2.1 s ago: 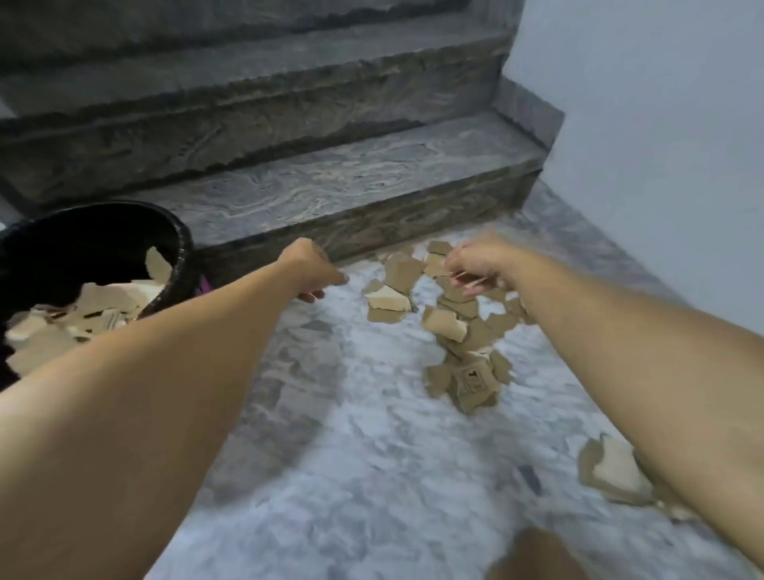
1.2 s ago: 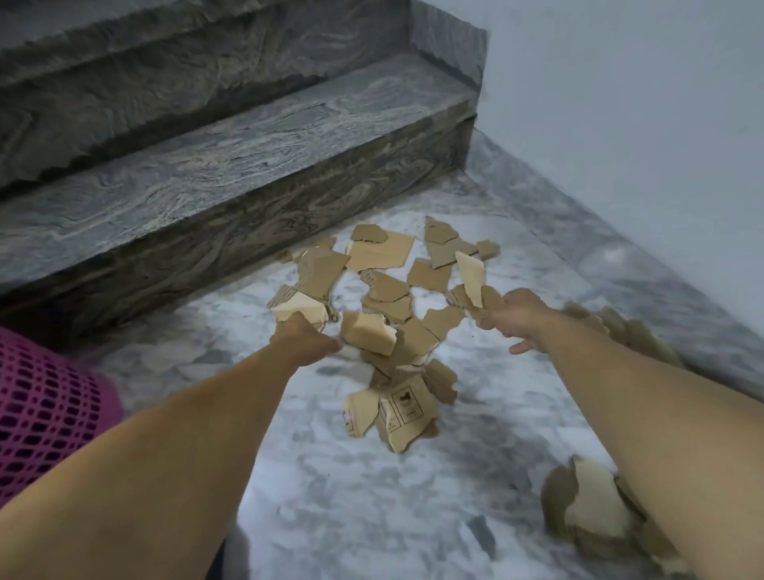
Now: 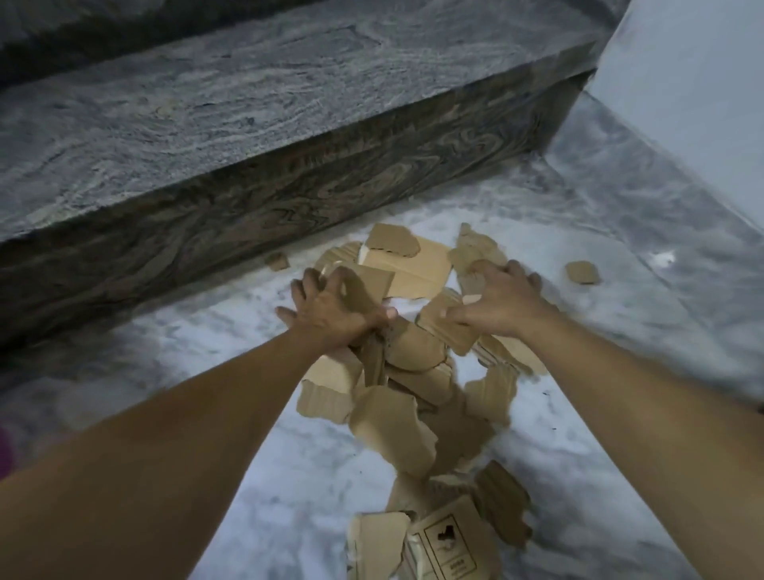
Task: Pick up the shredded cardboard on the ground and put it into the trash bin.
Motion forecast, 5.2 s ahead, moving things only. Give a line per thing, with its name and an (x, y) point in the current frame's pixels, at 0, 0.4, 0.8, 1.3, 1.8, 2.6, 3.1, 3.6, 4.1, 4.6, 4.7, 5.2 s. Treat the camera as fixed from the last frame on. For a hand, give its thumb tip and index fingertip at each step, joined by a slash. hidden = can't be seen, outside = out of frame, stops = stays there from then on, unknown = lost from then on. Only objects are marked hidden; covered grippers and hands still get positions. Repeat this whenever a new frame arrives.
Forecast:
bunch of cardboard scraps with a ribbed piece: (349, 329) (366, 361) (376, 395) (371, 422) (348, 465) (331, 479) outside hidden hidden hidden hidden hidden
bunch of cardboard scraps with a cream piece: (489, 329) (485, 365) (475, 387) (501, 367) (453, 459) (447, 493) (409, 562) hidden hidden outside hidden hidden
left hand: (394, 310)/(344, 268) (401, 393)/(356, 316) (413, 413)/(339, 357) (389, 448)/(350, 412) (353, 485)/(337, 465) (331, 504)/(306, 469) outside unknown
right hand: (437, 313)/(470, 266) (451, 367)/(478, 321) (449, 392)/(498, 370) (501, 400)/(530, 360) (439, 471)/(492, 455) (432, 517)/(463, 495) outside/(453, 551) unknown

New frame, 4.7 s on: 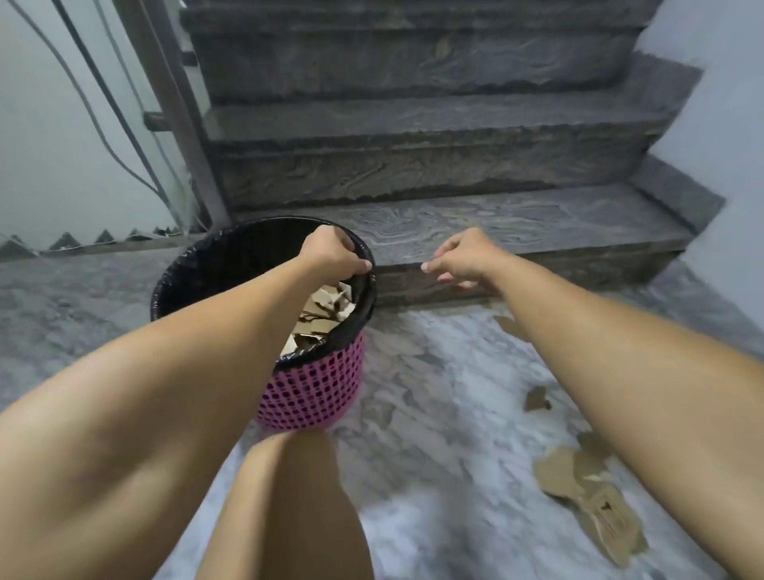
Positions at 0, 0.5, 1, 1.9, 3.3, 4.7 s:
bunch of cardboard scraps with a printed label: (611, 520) (611, 520) (594, 511) (649, 481) (584, 361) (590, 373)
small oblong cardboard scrap: (537, 398) (537, 398) (537, 398) (537, 398) (542, 352) hidden
left hand: (374, 264)/(356, 254) (556, 378)/(535, 360) (561, 505)/(591, 451) (577, 475)/(600, 447) (536, 346)/(533, 338) (542, 339)/(586, 318)
right hand: (420, 268)/(433, 260) (605, 396)/(619, 391) (621, 527)/(624, 496) (661, 491)/(661, 460) (574, 366)/(586, 342) (587, 375)/(590, 348)

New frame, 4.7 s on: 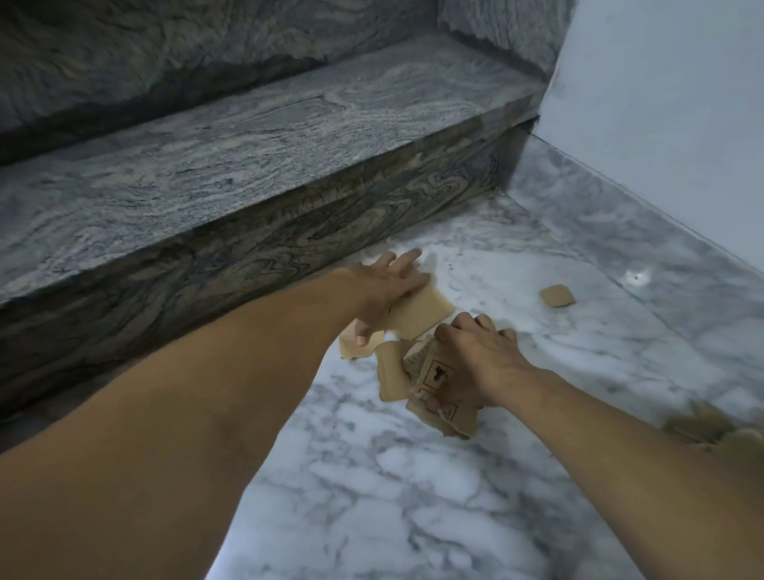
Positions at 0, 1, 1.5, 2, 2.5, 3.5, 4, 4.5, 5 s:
bunch of plain tan cardboard scraps: (400, 313) (323, 402) (263, 434) hidden hidden hidden hidden hidden hidden
bunch of cardboard scraps with a printed label: (439, 383) (408, 406) (417, 415) hidden hidden hidden hidden hidden hidden
small oblong cardboard scrap: hidden hidden hidden (299, 466) (299, 466) (299, 466) (299, 466) (299, 466) (326, 473)
left hand: (357, 344)/(423, 277) (344, 406)/(312, 356) (277, 439)/(246, 388) unknown
right hand: (431, 396)/(432, 336) (399, 435)/(406, 354) (396, 426)/(430, 387) outside unknown

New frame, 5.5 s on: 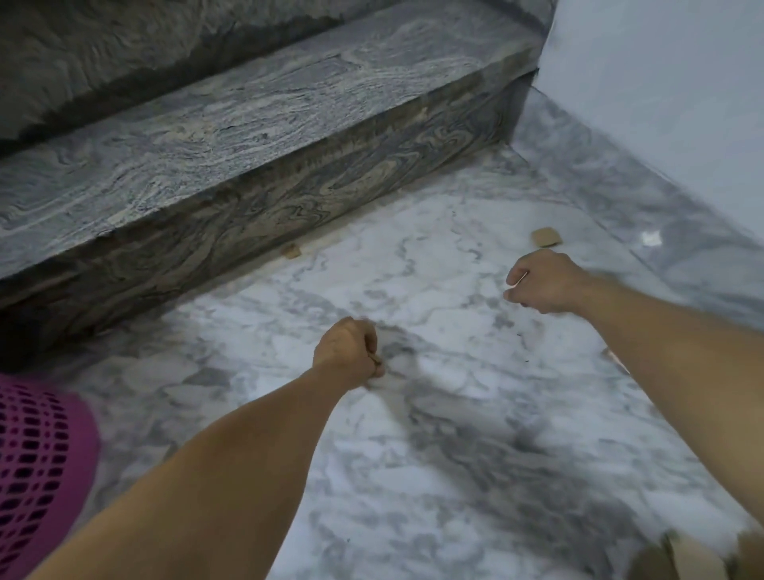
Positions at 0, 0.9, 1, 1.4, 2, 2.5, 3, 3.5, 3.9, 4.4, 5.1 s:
pink trash bin with black liner: (42, 460) (42, 460) (42, 460) (42, 460) (42, 460) (42, 460) (42, 460) outside (189, 312) (448, 200) (525, 209)
small oblong cardboard scrap: (374, 362) (357, 304) (350, 297) hidden hidden hidden hidden hidden hidden hidden hidden
small square cardboard scrap: (546, 237) (547, 231) (529, 233) (468, 242) (301, 267) outside outside hidden hidden hidden hidden
left hand: (374, 366)/(374, 352) (348, 298)/(355, 304) (339, 298)/(349, 304) (303, 265)/(303, 264) (297, 287)/(309, 283) outside outside outside outside (234, 130)/(228, 85) (521, 123)/(446, 65)
right hand: (502, 293)/(509, 286) (518, 255)/(512, 242) (505, 257)/(497, 242) (455, 258)/(448, 249) (425, 279)/(407, 282) outside outside outside (167, 280)/(178, 251) (695, 166)/(687, 133) outside

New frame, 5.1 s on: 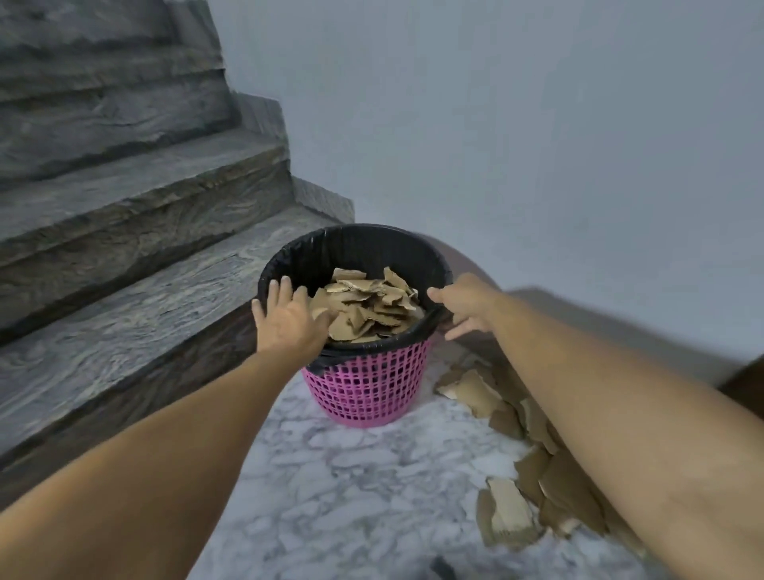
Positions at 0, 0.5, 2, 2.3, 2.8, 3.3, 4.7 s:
bunch of pale cardboard scraps: (507, 509) (507, 509) (511, 515) (512, 509) (499, 497) (489, 468) (455, 399)
bunch of large brown cardboard scraps: (573, 488) (573, 488) (573, 488) (573, 488) (588, 494) (584, 489) (560, 415)
left hand: (331, 304)/(302, 285) (383, 332)/(354, 301) (531, 525)/(500, 463) (514, 538)/(500, 470) (494, 506)/(488, 474) (497, 476)/(487, 454) (456, 394)/(445, 382)
right hand: (428, 297)/(442, 298) (416, 339)/(438, 298) outside (664, 579)/outside (655, 536)/(661, 536) (611, 498)/(636, 499) (578, 418)/(576, 421)

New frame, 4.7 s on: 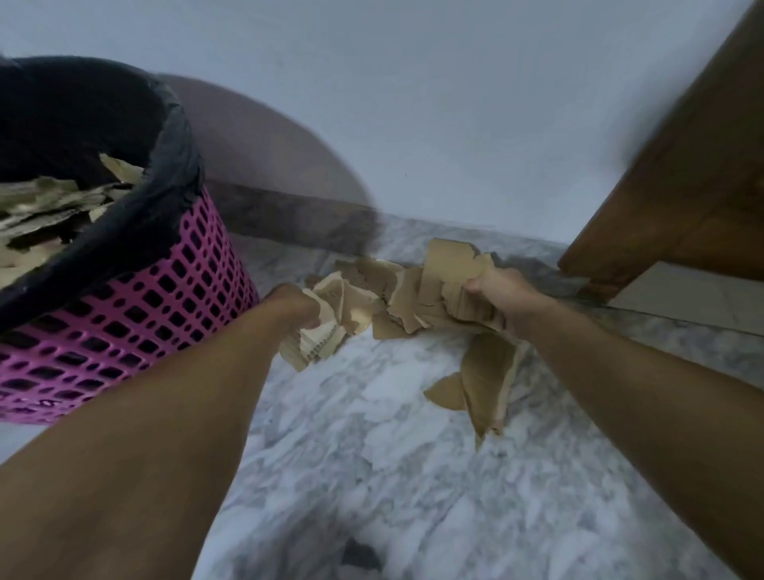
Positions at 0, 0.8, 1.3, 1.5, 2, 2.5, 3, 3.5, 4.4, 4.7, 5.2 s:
bunch of pale cardboard scraps: (320, 323) (342, 309) (353, 305) (348, 267) (49, 53) outside stops
bunch of large brown cardboard scraps: (451, 287) (407, 303) (467, 273) (487, 229) outside (57, 212) stops
rectangular brown cardboard scrap: hidden hidden (398, 313) (398, 313) (398, 313) (398, 313) (398, 313) (398, 313) (405, 317) (387, 323) (347, 263)
long pointed cardboard scraps: (483, 383) (483, 383) (483, 383) (483, 383) (483, 383) (483, 383) (483, 383) (483, 383) (451, 385) (437, 383) (445, 276)
left hand: (316, 318)/(299, 306) (342, 309)/(320, 276) (346, 308)/(334, 281) (337, 266)/(329, 238) outside outside (64, 141)/(37, 115) (383, 299)/(374, 263) (387, 316)/(406, 292) (360, 319)/(379, 301) (318, 269)/(333, 240)
right hand: (471, 285)/(469, 289) (405, 316)/(411, 300) (462, 297)/(472, 286) (480, 251)/(476, 247) outside outside/(78, 58) (234, 137)/(270, 122) (477, 299)/(489, 291) (471, 401)/(446, 363) (455, 399)/(445, 355) (455, 267)/(440, 240)

